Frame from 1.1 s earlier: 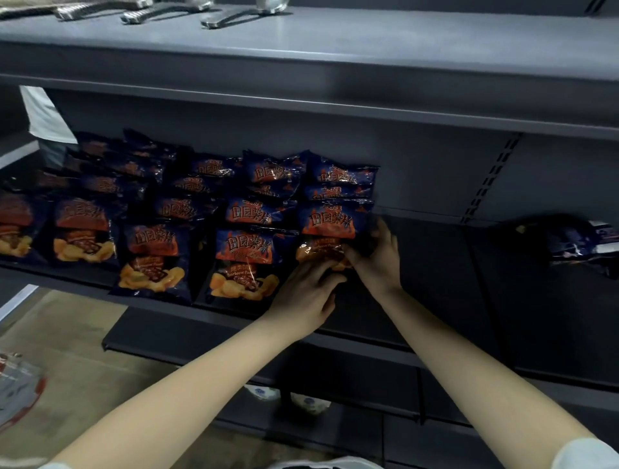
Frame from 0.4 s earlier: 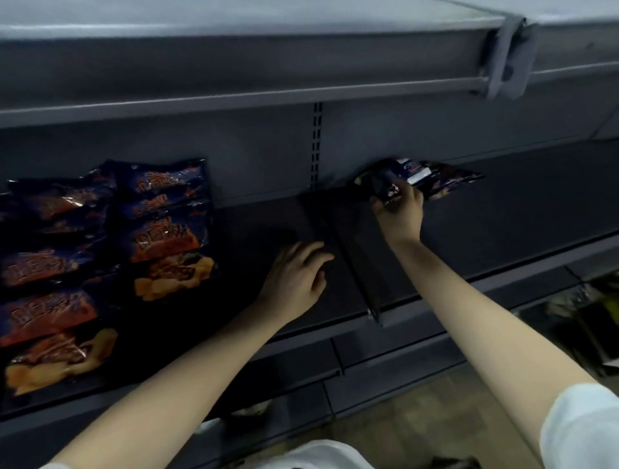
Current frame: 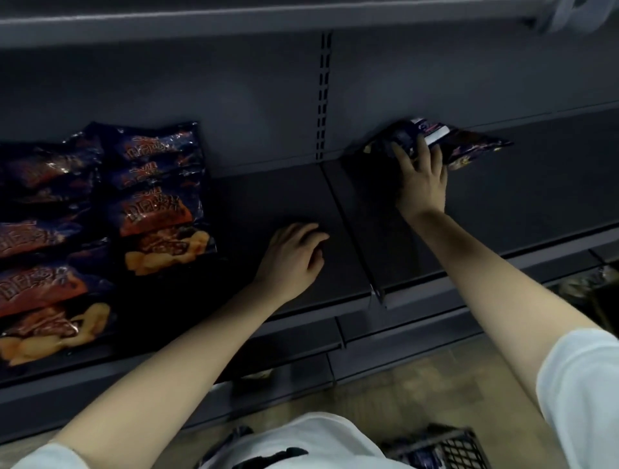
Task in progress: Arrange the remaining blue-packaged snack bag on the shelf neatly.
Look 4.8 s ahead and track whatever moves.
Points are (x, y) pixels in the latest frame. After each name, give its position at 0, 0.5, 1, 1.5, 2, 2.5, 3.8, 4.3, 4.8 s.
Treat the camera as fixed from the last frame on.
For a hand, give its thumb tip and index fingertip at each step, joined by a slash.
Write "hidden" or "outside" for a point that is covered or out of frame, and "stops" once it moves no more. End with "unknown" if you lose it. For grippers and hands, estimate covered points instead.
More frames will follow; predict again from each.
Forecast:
blue barbecue chip bag: (411, 140) (393, 146) (330, 211) (229, 293) (185, 247) (162, 291) (158, 277) stops
blue barbecue chip bag: (473, 147) (473, 147) (473, 147) (473, 147) (473, 147) (473, 147) (473, 147) (473, 147) (452, 150)
left hand: (319, 251)/(322, 237) (313, 252)/(319, 233) (287, 199)/(250, 149) (207, 300)/(216, 253) (145, 261)/(145, 219) (132, 300)/(141, 238) (178, 328)/(182, 278) (259, 311)/(266, 269) (401, 241)/(401, 209)
right hand: (406, 190)/(398, 142) (397, 169)/(402, 144) (328, 179)/(333, 190) (207, 263)/(211, 242) (196, 234)/(187, 224) (154, 298)/(150, 262) (207, 273)/(247, 245) (306, 255)/(326, 242) (457, 195)/(463, 157)

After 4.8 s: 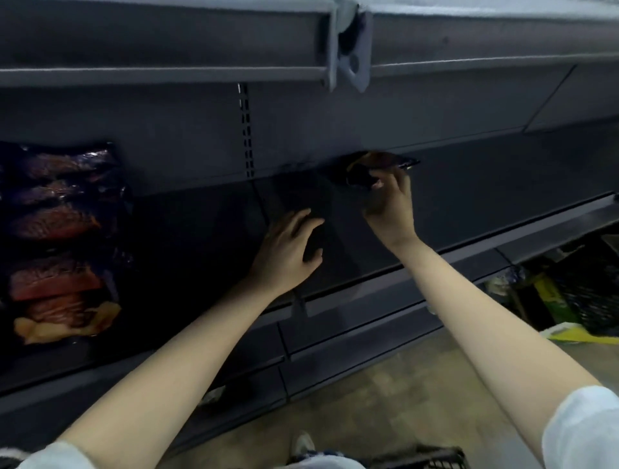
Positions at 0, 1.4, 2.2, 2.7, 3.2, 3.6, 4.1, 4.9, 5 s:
blue barbecue chip bag: (375, 167) (196, 261) outside outside outside outside outside outside outside
left hand: (320, 251)/(319, 221) (190, 282)/(155, 221) outside unknown
right hand: (367, 208)/(370, 174) (172, 227)/(162, 234) outside unknown

